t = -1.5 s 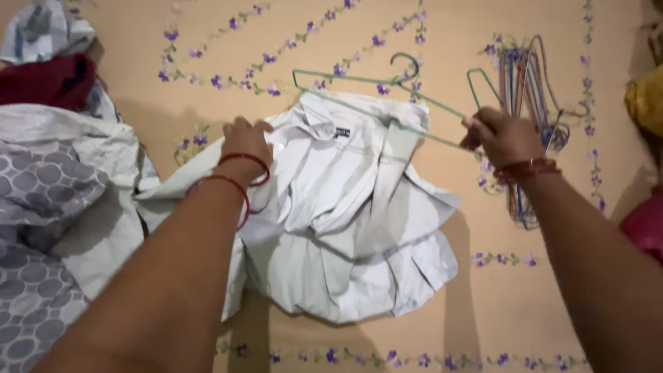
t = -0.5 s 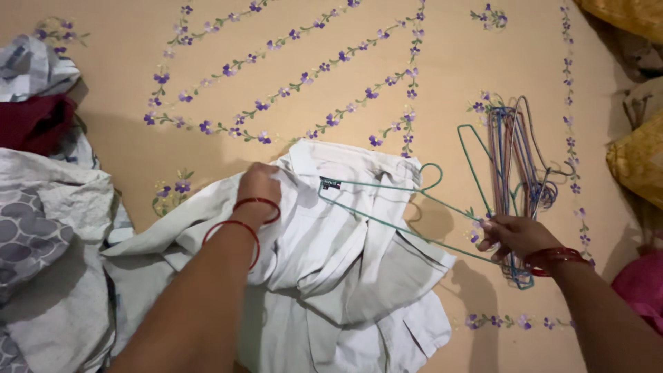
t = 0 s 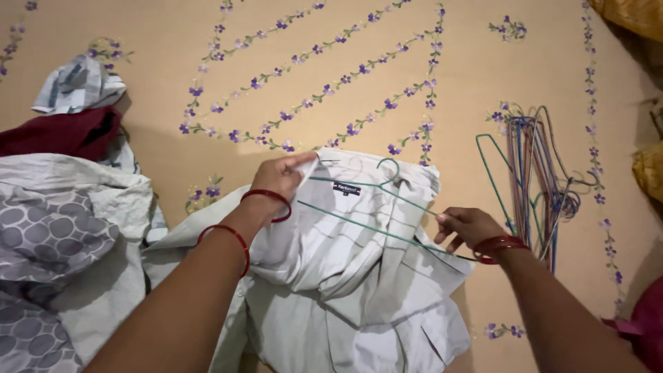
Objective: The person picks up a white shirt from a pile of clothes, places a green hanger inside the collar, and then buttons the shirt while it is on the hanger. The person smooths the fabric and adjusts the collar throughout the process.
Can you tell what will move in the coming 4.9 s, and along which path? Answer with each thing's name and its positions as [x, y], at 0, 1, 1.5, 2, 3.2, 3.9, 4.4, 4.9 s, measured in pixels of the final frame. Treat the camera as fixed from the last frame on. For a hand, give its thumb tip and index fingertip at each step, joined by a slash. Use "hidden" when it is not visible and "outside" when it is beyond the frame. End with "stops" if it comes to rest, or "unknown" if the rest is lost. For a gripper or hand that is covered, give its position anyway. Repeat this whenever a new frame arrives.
white collared shirt: [337, 275] [330, 273] [331, 270] [337, 262] [339, 260] [342, 261] [339, 257] [336, 258]
green wire hanger: [378, 207] [351, 198] [348, 188] [349, 195] [350, 192] [348, 193] [342, 192] [328, 178]
left hand: [298, 182]/[313, 163] [347, 225]/[364, 189] [356, 211]/[368, 171] [352, 220]/[367, 178] [350, 215]/[367, 178] [348, 219]/[365, 184] [343, 216]/[361, 183] [341, 197]/[355, 175]
right hand: [441, 216]/[440, 230] [390, 195]/[389, 206] [427, 154]/[419, 163] [401, 194]/[418, 189] [435, 187]/[449, 179] [442, 187]/[454, 167] [426, 177]/[433, 157] [361, 218]/[370, 187]

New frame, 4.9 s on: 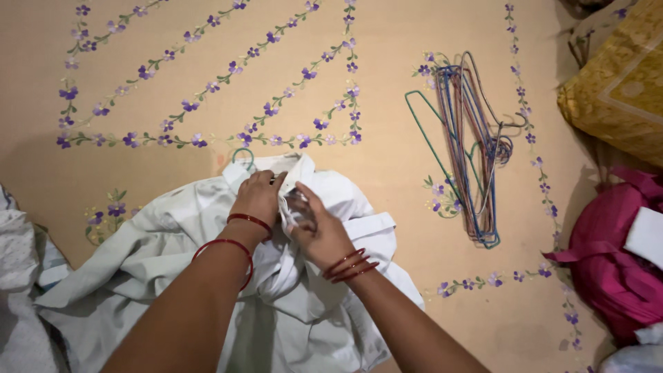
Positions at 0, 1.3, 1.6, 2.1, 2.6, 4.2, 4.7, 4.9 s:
white collared shirt: [275, 275] [275, 272] [278, 273] [278, 282] outside hidden hidden outside
green wire hanger: [254, 181] [268, 186] [274, 187] [279, 170] [220, 80] hidden hidden hidden
left hand: [273, 200]/[285, 172] [209, 197]/[218, 188] [216, 194]/[224, 181] [199, 180]/[210, 161] [43, 118]/[73, 79] unknown
right hand: [292, 229]/[298, 189] [320, 193]/[322, 182] [320, 199]/[326, 186] [341, 178]/[340, 157] [343, 133]/[366, 49] unknown

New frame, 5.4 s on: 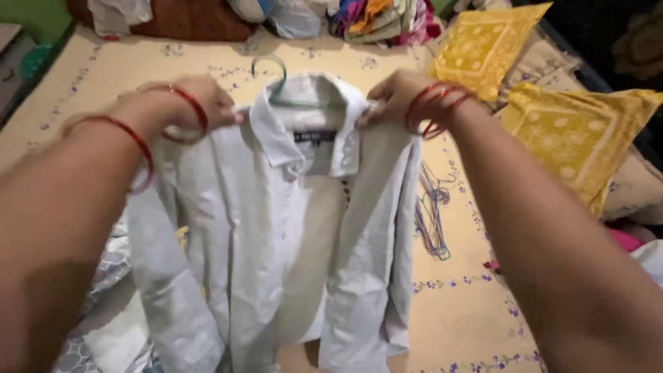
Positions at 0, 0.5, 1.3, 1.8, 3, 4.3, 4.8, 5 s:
white collared shirt: [295, 233] [312, 259] [317, 254] [318, 255] [311, 265] [311, 265] [312, 265] [316, 267]
green wire hanger: [298, 112] [308, 180] [312, 177] [313, 182] [316, 212] stops
left hand: [241, 118]/[223, 118] [262, 186]/[255, 183] [275, 177]/[272, 175] [276, 177]/[273, 175] [273, 230]/[260, 209] [266, 292]/[259, 268] [268, 290]/[261, 288] [267, 311]/[263, 311]
right hand: [361, 122]/[373, 105] [360, 183]/[365, 177] [352, 172]/[353, 169] [352, 177]/[356, 173] [352, 217]/[363, 201] [367, 276]/[358, 254] [361, 276]/[354, 270] [367, 295]/[359, 286]

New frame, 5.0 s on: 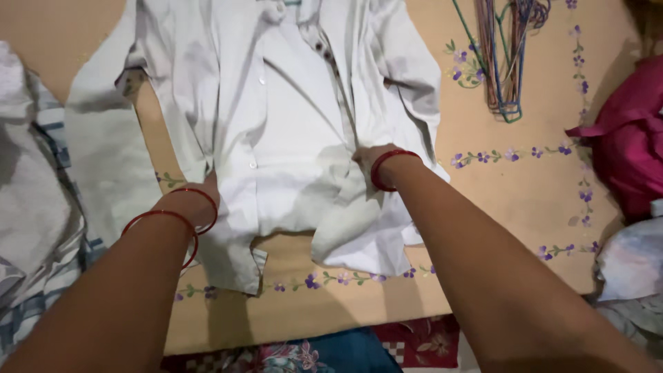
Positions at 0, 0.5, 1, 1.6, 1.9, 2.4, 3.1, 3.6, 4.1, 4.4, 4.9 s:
white collared shirt: [290, 124] [293, 154] [273, 162] [273, 162] [273, 162] [282, 140] [293, 128] [299, 127] [294, 115] [295, 111] [302, 108]
left hand: [211, 196]/[209, 191] [196, 238]/[194, 239] [178, 103]/[172, 70] [182, 93]/[162, 61] [180, 93]/[168, 73] [251, 76]/[256, 71] [274, 58]/[277, 59] [283, 57]/[284, 57] [291, 46]/[284, 47] [293, 47]/[285, 47] [297, 51]/[291, 48]
right hand: [365, 178]/[356, 158] [386, 228]/[379, 211] [349, 88]/[357, 67] [335, 85]/[341, 42] [342, 88]/[346, 48] [318, 61]/[330, 66] [304, 53]/[324, 59] [312, 44]/[327, 52] [303, 33]/[314, 35] [311, 31]/[319, 31] [315, 28]/[324, 37]

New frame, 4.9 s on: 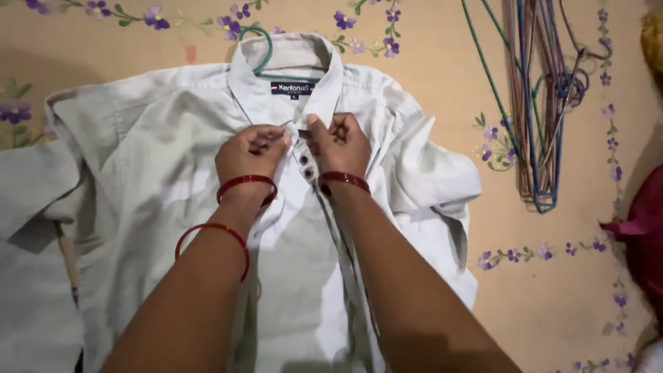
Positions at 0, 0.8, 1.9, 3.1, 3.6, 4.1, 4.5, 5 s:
white collared shirt: [290, 223] [278, 226] [280, 216] stops
right hand: [313, 118]/[322, 128] [299, 128]/[310, 140] [289, 131]/[296, 136] [289, 131]/[294, 140] [290, 135]/[295, 138] [283, 144]/[292, 133] [280, 144]/[290, 134] [273, 140]/[286, 132]

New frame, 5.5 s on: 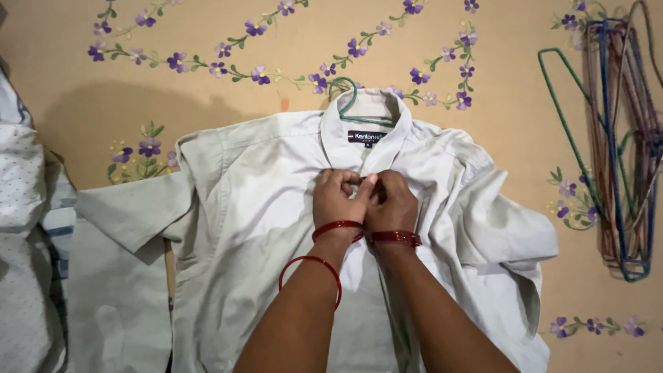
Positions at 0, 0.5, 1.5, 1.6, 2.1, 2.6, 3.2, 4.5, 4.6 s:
left hand: [371, 181]/[357, 184] [361, 179]/[356, 171] [379, 188]/[386, 169] [379, 184]/[385, 169] [374, 173]/[378, 169] [374, 174]/[374, 170] [376, 176]/[377, 166] [369, 180]/[373, 177] [367, 185]/[373, 180]
right hand: [369, 182]/[377, 184] [364, 184]/[375, 181] [378, 185]/[383, 178] [375, 182]/[383, 178] [379, 180]/[385, 174] [380, 180]/[385, 174] [383, 185]/[385, 172] [382, 178]/[382, 173] [381, 179]/[381, 174]

